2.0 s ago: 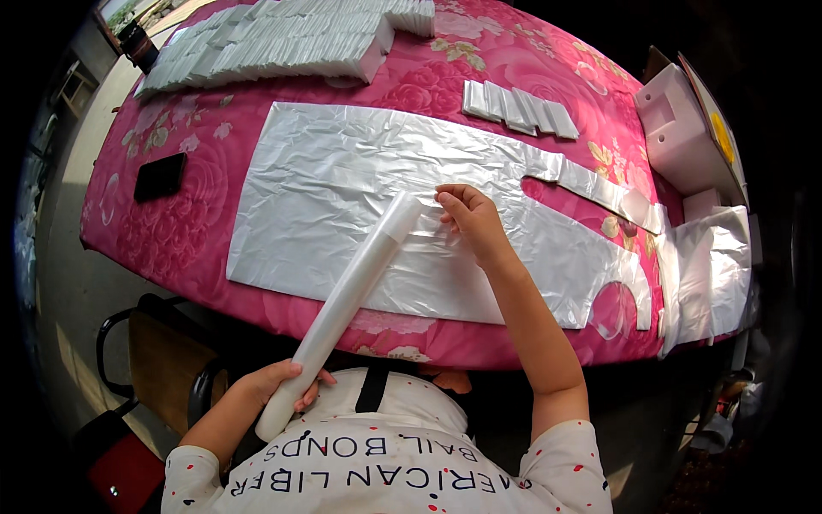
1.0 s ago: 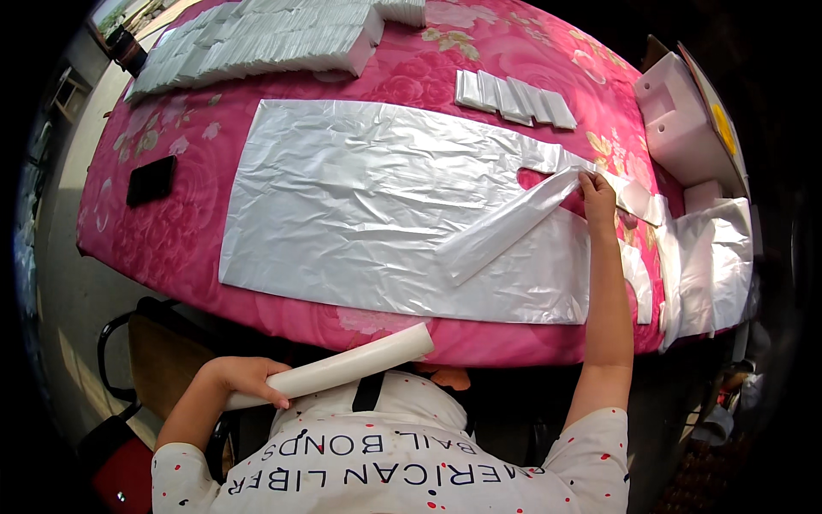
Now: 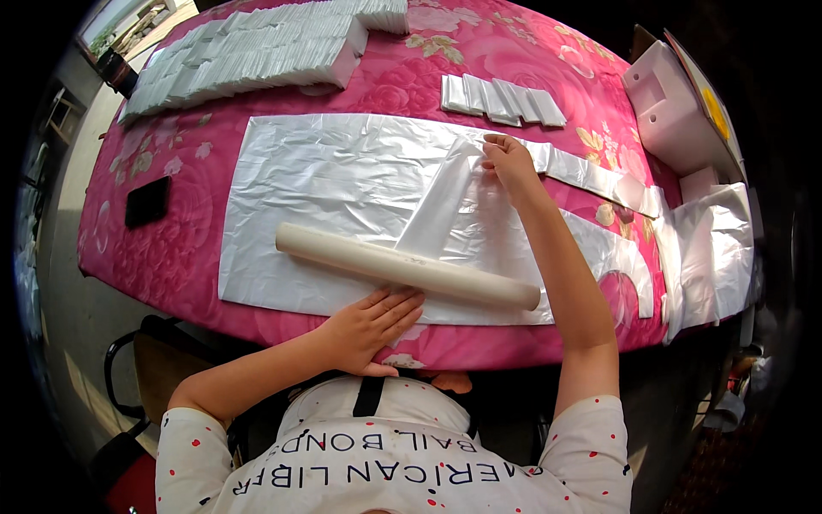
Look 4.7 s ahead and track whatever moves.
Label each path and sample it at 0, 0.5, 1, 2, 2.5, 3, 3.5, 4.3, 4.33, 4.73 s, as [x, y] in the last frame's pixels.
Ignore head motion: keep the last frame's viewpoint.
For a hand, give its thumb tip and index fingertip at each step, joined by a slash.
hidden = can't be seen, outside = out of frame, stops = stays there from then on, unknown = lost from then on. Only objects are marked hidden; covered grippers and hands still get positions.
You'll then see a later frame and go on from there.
white plastic pipe: [408, 267] [432, 265] [467, 271] [426, 175] stops
white plastic apron: [424, 234] [419, 238] [416, 261] [415, 272] [421, 261] [424, 232] [423, 227] [418, 281] [419, 280] [422, 262]
left hand: [401, 374]/[416, 309] [410, 379]/[424, 325] [399, 369]/[425, 324] [387, 373]/[414, 352] [403, 312]/[405, 263] [422, 307]/[417, 255] [406, 286]/[417, 243] [394, 325]/[410, 294] [394, 324]/[410, 292] [394, 289]/[412, 272]
right hand: [480, 144]/[477, 144] [462, 290]/[451, 255] [499, 300]/[494, 265] [431, 332]/[406, 307] [436, 291]/[427, 283] [430, 270]/[436, 266] [439, 267]/[424, 235] [443, 302]/[427, 292] [444, 299]/[427, 290] [445, 283]/[434, 268]

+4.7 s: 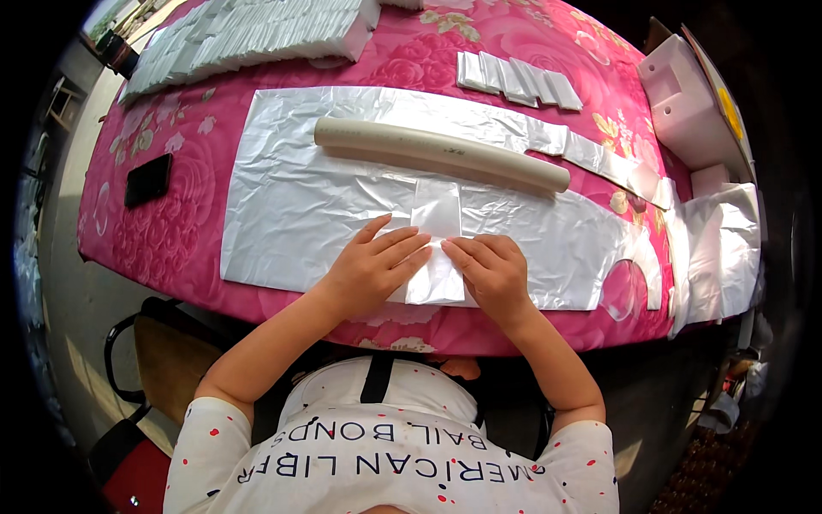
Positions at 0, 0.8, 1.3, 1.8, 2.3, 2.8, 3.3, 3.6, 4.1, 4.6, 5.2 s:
white plastic apron: [437, 242] [427, 249] [429, 280] [426, 278] [434, 242] [433, 229] [432, 228] [432, 225] [432, 237] [431, 239] [433, 265]
left hand: [406, 270]/[425, 252] [397, 302]/[392, 266] [406, 317]/[415, 307] [403, 332]/[417, 305] [410, 294]/[405, 252] [445, 314]/[433, 252] [437, 307]/[429, 244] [417, 291]/[425, 252] [402, 298]/[413, 285] [393, 297]/[404, 286] [396, 323]/[413, 312]
right hand: [459, 265]/[449, 248] [455, 285]/[465, 284] [446, 318]/[436, 303] [445, 322]/[431, 305] [443, 277]/[446, 285] [439, 265]/[452, 287] [445, 287]/[444, 251] [444, 276]/[432, 233] [464, 251]/[437, 233] [465, 248]/[438, 233] [451, 284]/[437, 274]

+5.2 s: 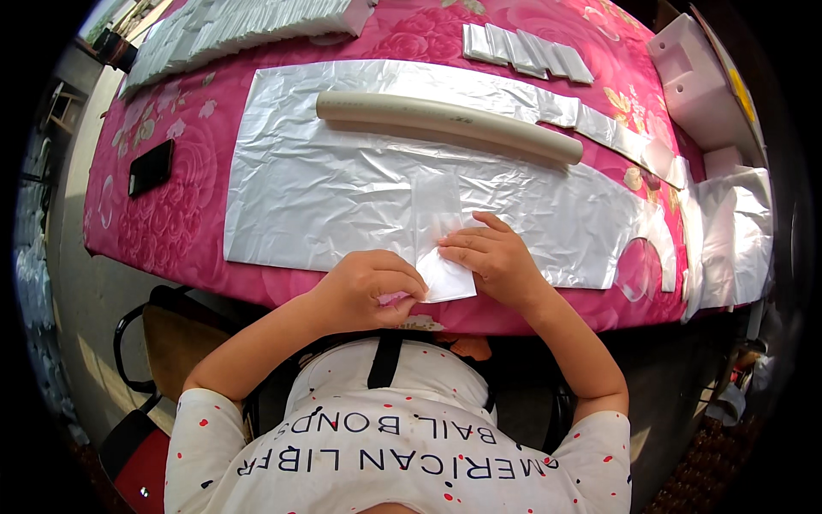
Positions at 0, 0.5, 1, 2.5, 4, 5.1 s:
white plastic apron: [441, 240] [440, 260] [437, 228] hidden hidden hidden
small bunch of folded white aprons: [525, 53] [525, 53] [525, 53] [525, 53] [493, 55] [462, 222]
left hand: [403, 302]/[421, 290] [412, 295]/[437, 270] [419, 246]/[394, 189] [340, 333]/[346, 325] [501, 46]/[490, 52] [468, 248]/[461, 185]
right hand: [461, 260]/[446, 250] [466, 283]/[455, 270] [459, 236]/[466, 244] [340, 299]/[340, 246] [499, 61]/[506, 59] [449, 234]/[465, 179]

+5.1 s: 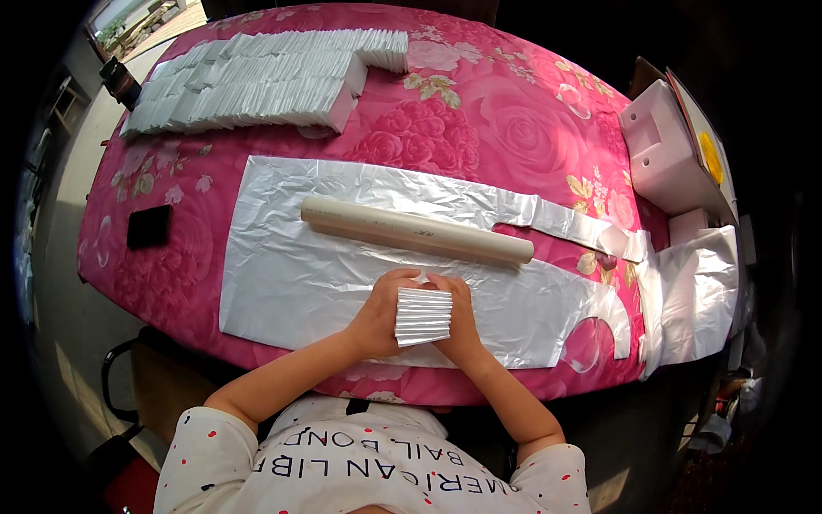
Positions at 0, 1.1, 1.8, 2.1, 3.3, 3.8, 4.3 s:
white plastic pipe: [417, 231] [417, 231] [417, 231] [417, 231] [424, 293] [464, 303] [470, 308]
small bunch of folded white aprons: [423, 316] [383, 64] [384, 78] [385, 81] [376, 73] stops
left hand: [428, 335]/[422, 288] [386, 88]/[362, 74] [363, 97]/[375, 60] [362, 97]/[373, 58] [432, 358]/[436, 305] [463, 369]/[471, 322] [474, 373]/[484, 332]
right hand: [413, 321]/[428, 275] [392, 126]/[424, 85] [372, 110]/[396, 73] [380, 113]/[401, 77] [440, 362]/[446, 327] [612, 316]/[621, 303] [616, 315]/[618, 312]

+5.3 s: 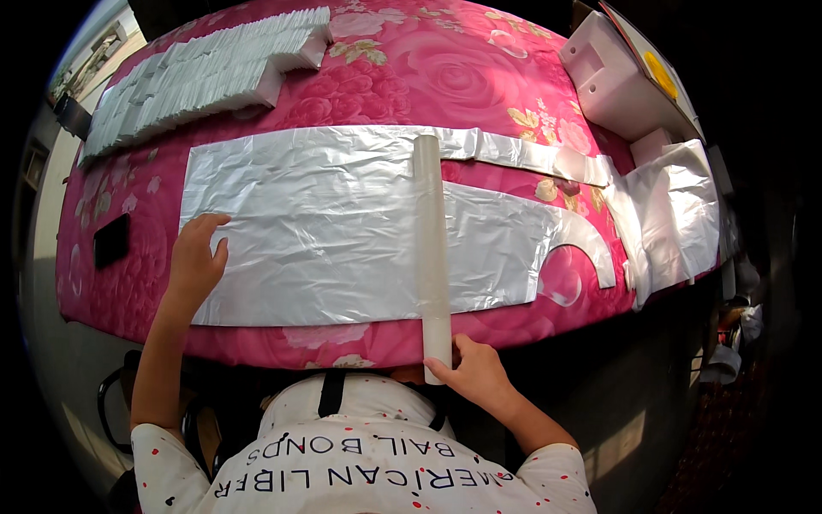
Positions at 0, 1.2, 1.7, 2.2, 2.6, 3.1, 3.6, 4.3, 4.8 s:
white plastic pipe: [433, 257] [428, 265] [428, 265] [425, 262] [431, 263] [341, 267] [243, 275] [206, 285] [276, 292]
white plastic apron: [398, 227] [385, 214] [364, 221] [347, 220] [347, 211] [334, 213] [286, 222] [251, 222] [310, 230]
left hand: [229, 243]/[231, 225] [407, 266]/[405, 226] [416, 266]/[413, 224] [404, 246]/[407, 211] [375, 151]/[404, 168] [238, 194]/[279, 201] [168, 327]/[199, 320] [215, 387]/[238, 340] [274, 356]/[283, 343]
right hand: [428, 363]/[450, 350] [544, 134]/[537, 125] [346, 147]/[342, 139] [253, 281]/[243, 232] [453, 271]/[450, 234] [307, 345]/[280, 303] [258, 268]/[237, 237] [187, 216]/[201, 194] [260, 221]/[282, 209]

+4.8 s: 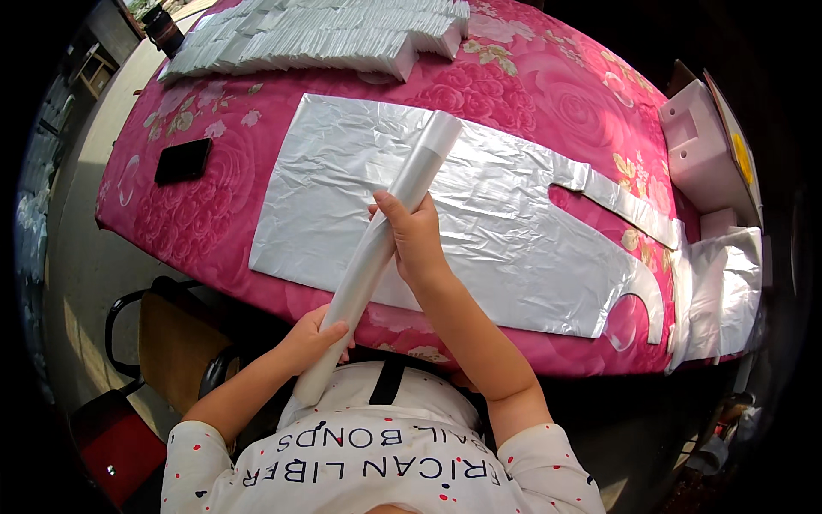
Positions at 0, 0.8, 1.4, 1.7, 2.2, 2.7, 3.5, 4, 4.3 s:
white plastic pipe: [369, 263] [364, 319] [347, 359] [398, 303] [446, 242] [499, 228] [455, 223] [457, 175] [457, 175]
white plastic apron: [396, 212] [394, 287] [535, 241] [472, 242] [465, 223] [451, 242] [449, 259] [450, 268] [450, 269]
left hand: [347, 327]/[354, 316] [331, 370]/[351, 367] [299, 393]/[315, 376] [355, 321]/[374, 284] [421, 361]/[441, 303] [440, 375]/[452, 317] [428, 353]/[457, 329] [409, 361]/[436, 345] [415, 354]/[449, 323]
right hand: [383, 189]/[399, 184] [450, 225]/[452, 232] [598, 197]/[596, 200] [541, 178]/[539, 183] [514, 159]/[517, 150] [527, 261]/[527, 226] [494, 236]/[478, 210] [481, 274]/[448, 247] [461, 320]/[441, 293]

